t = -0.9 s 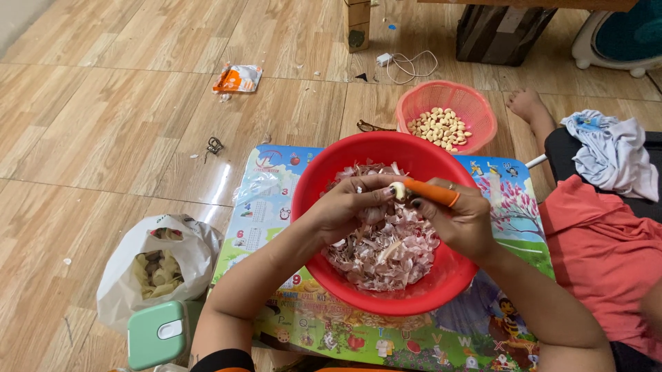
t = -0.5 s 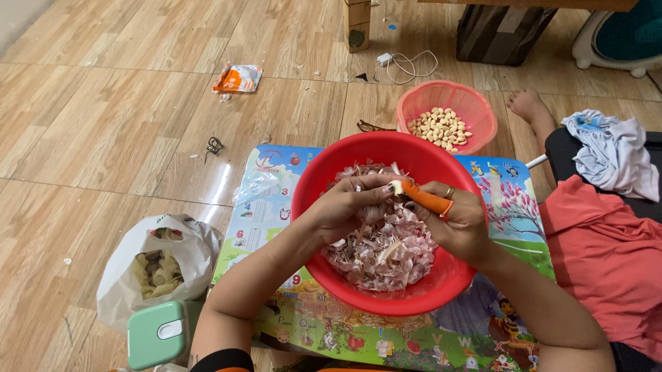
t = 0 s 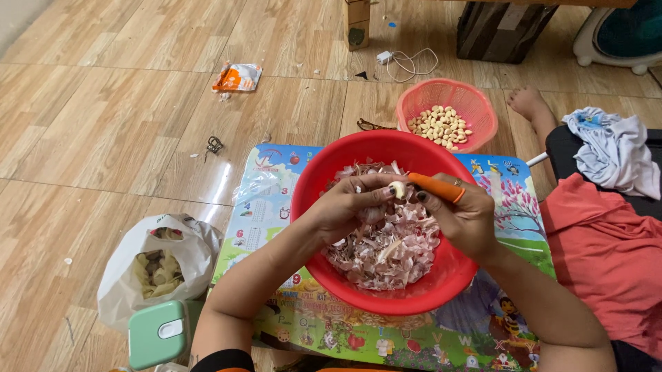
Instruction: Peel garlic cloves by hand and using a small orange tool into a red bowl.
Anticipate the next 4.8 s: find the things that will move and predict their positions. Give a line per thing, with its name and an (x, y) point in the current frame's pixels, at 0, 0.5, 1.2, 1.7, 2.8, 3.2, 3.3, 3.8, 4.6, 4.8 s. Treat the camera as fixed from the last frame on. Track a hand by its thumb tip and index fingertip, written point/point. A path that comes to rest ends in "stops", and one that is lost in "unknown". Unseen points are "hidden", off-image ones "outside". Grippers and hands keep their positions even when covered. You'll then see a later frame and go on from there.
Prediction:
garlic clove: (398, 189) (395, 187) (395, 186) (393, 190) (393, 193) (397, 201) (397, 202) (389, 175) (359, 153) (355, 158)
unpeeled garlic bulb: (370, 214) (371, 213) (370, 211) (368, 214) (367, 200) (371, 202) (371, 202) (367, 205) (354, 188) (359, 191)
small orange peeling tool: (435, 187) (427, 200) (430, 189) (427, 200) (433, 197) (449, 190) (453, 190) (439, 179) (411, 193) (402, 209)
left hand: (392, 192)/(404, 181) (391, 189)/(405, 177) (393, 187)/(405, 174) (390, 191)/(400, 180) (404, 208)/(402, 186) (404, 218)/(402, 193) (405, 219)/(403, 197) (394, 189)/(401, 169) (364, 160)/(371, 152) (355, 164)/(366, 156)
right hand: (418, 189)/(413, 196) (409, 198)/(406, 202) (409, 206)/(408, 189) (412, 196)/(407, 199) (413, 192)/(409, 196) (430, 185)/(427, 190) (434, 186)/(429, 190) (424, 180)/(420, 176) (403, 208)/(399, 193) (399, 224)/(400, 215)

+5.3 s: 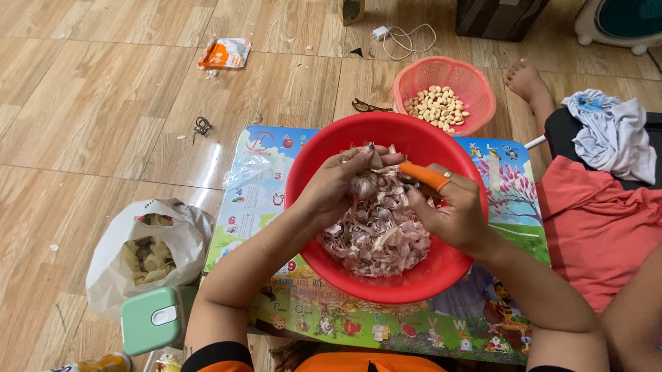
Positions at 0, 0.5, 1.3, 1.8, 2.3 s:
garlic clove: (376, 157) (384, 166) (383, 189) (383, 193) (405, 189)
unpeeled garlic bulb: (363, 185) (367, 192) (363, 198) (367, 203) (371, 208)
small orange peeling tool: (423, 176) (421, 179) (410, 193) (401, 211) (435, 200)
left hand: (373, 146)/(386, 153) (379, 156)/(393, 165) (383, 165)/(387, 176) (390, 177)/(388, 191) (395, 186)/(411, 178)
right hand: (407, 188)/(404, 171) (403, 185)/(398, 171) (396, 193)/(396, 194) (389, 213)/(398, 212) (409, 202)/(424, 202)

